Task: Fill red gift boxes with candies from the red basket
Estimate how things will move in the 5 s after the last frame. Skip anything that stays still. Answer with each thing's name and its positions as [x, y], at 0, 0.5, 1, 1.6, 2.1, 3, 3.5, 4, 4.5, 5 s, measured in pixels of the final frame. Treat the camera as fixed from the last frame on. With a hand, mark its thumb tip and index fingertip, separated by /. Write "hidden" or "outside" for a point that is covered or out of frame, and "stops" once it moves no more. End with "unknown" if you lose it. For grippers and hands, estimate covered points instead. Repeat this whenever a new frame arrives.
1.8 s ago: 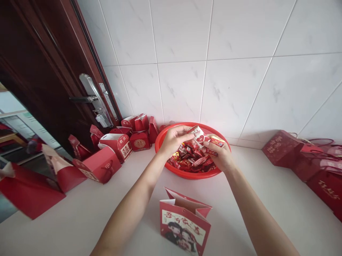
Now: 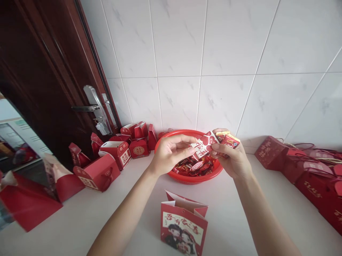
red plastic basket: [190, 156] [190, 156] [190, 156] [190, 156] [190, 156] [190, 156] [190, 156] [189, 156] [192, 160] [200, 173]
white candy packet with red hearts: [203, 146] [204, 147] [204, 143] [205, 145] [205, 147] [193, 137] hidden hidden hidden hidden
handful of wrapped candies: [226, 141] [226, 142] [226, 142] [228, 142] [228, 142] [220, 147] [214, 148] [207, 153] [204, 167] [214, 182]
left hand: [198, 150]/[196, 144] [198, 152]/[199, 145] [201, 150]/[199, 137] [202, 148]/[202, 140] [201, 150]/[200, 141] [189, 139]/[188, 136] [176, 166]/[173, 169] [185, 180]/[192, 166] [192, 173]/[193, 175] [197, 205]/[202, 188]
right hand: [211, 145]/[215, 135] [212, 143]/[215, 134] [212, 136]/[212, 136] [211, 138]/[215, 137] [210, 139]/[215, 139] [220, 128]/[211, 137] [213, 131]/[206, 138] [198, 141]/[201, 147] [194, 154]/[198, 164] [207, 165]/[207, 175]

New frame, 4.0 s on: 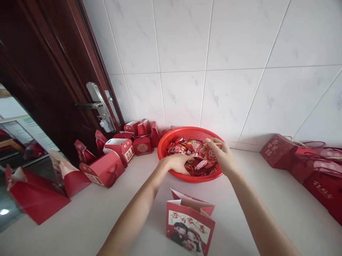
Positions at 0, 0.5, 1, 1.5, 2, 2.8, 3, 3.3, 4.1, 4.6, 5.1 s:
red plastic basket: [193, 154] [196, 158] [205, 171] stops
handful of wrapped candies: [212, 151] [209, 165] [220, 181] [223, 176] [219, 161] [228, 154] [229, 153] [227, 154] [220, 156] stops
flat red candy packet: hidden hidden hidden [193, 182] [198, 169] [210, 159] [210, 157] [210, 157] hidden hidden hidden
small red and gold candy packet: hidden hidden hidden hidden [193, 151] [192, 147] [192, 148] [194, 150] [201, 155] [198, 153] hidden
left hand: [189, 177]/[196, 164] [196, 171]/[197, 172] [201, 203]/[207, 186] [200, 169]/[204, 165] [200, 155]/[202, 151] [192, 152]/[196, 147] [191, 152]/[195, 147] [191, 152]/[194, 144] [194, 157]/[196, 157] [181, 177]/[183, 175] [197, 171]/[200, 162]
right hand: [203, 138]/[205, 145] [199, 152]/[203, 162] [213, 164]/[213, 173] [219, 157]/[215, 169] [206, 155]/[209, 161] [216, 153]/[221, 153] [216, 152]/[222, 153] [215, 151]/[220, 152] [209, 154]/[212, 156] stops

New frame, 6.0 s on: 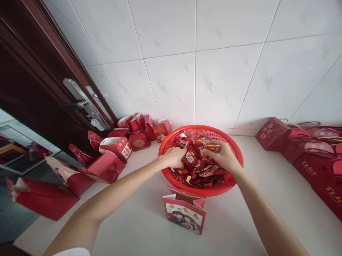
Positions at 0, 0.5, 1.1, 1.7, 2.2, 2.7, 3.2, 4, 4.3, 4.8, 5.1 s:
handful of wrapped candies: [212, 149] [212, 149] [213, 149] [215, 152] [216, 152] [217, 151] [222, 146] stops
left hand: [183, 167]/[185, 157] [196, 152]/[196, 145] [177, 156]/[182, 160] [180, 178]/[183, 170] [184, 168]/[191, 162] [188, 150]/[192, 150] [195, 151]/[199, 152] [197, 140]/[199, 133] [194, 137]/[195, 131] [192, 138]/[196, 128] [190, 136]/[192, 124]
right hand: [202, 149]/[205, 149] [203, 148]/[204, 147] [202, 147]/[205, 147] [208, 135]/[205, 144] [210, 133]/[204, 142] [210, 134]/[205, 142] [219, 129]/[217, 137] [218, 131]/[220, 135] stops

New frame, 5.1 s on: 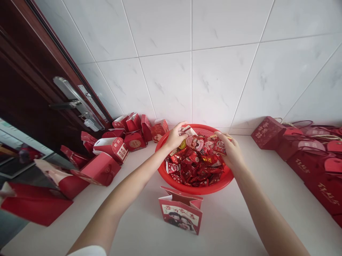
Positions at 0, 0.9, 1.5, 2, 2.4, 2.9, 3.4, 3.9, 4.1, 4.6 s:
left hand: [187, 136]/[189, 124] [201, 167]/[211, 171] [191, 146]/[194, 152] [188, 143]/[191, 148] [199, 163]/[203, 164] [187, 157]/[191, 161] [195, 179]/[194, 179] [182, 166]/[177, 170] [180, 166]/[173, 165] [183, 163]/[183, 166]
right hand: [214, 132]/[217, 134] [216, 130]/[219, 134] [209, 135]/[212, 138] [210, 134]/[212, 137] [211, 134]/[213, 137] [211, 134]/[213, 137] [210, 135]/[213, 138] stops

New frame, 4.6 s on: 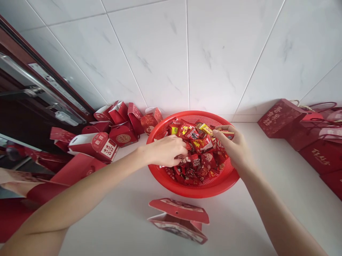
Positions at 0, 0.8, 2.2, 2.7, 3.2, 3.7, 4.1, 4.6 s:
left hand: [181, 160]/[181, 163] [178, 159]/[186, 165] [187, 176]/[197, 171] [190, 155]/[197, 155] [192, 178]/[192, 176] [178, 158]/[179, 160] [168, 144]/[170, 149] [173, 150]/[182, 151]

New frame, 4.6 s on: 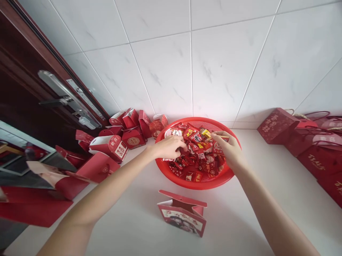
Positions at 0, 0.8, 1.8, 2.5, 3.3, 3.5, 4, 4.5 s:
red gift box with cartoon couple: [182, 215] [182, 215] [182, 215] [182, 215] [182, 215] [182, 215] [182, 215] [193, 211]
handful of wrapped candies: [220, 143] [215, 146] [217, 143] [216, 142] [220, 142] [217, 146] [223, 159] [214, 179]
orange-red wrapped candy: hidden hidden hidden hidden [190, 148] [189, 147] [195, 166] [192, 194]
left hand: [177, 152]/[185, 153] [195, 139]/[189, 144] [194, 176]/[198, 171] [198, 175]/[198, 171] [196, 148]/[191, 148] [198, 148]/[193, 150] [177, 201]/[176, 205] [187, 211]/[192, 181]
right hand: [210, 132]/[211, 135] [210, 129]/[206, 134] [203, 142]/[209, 138] [203, 141]/[208, 137] [203, 143]/[207, 137] [199, 150]/[203, 139] [201, 169]/[203, 150] [198, 192]/[193, 174]

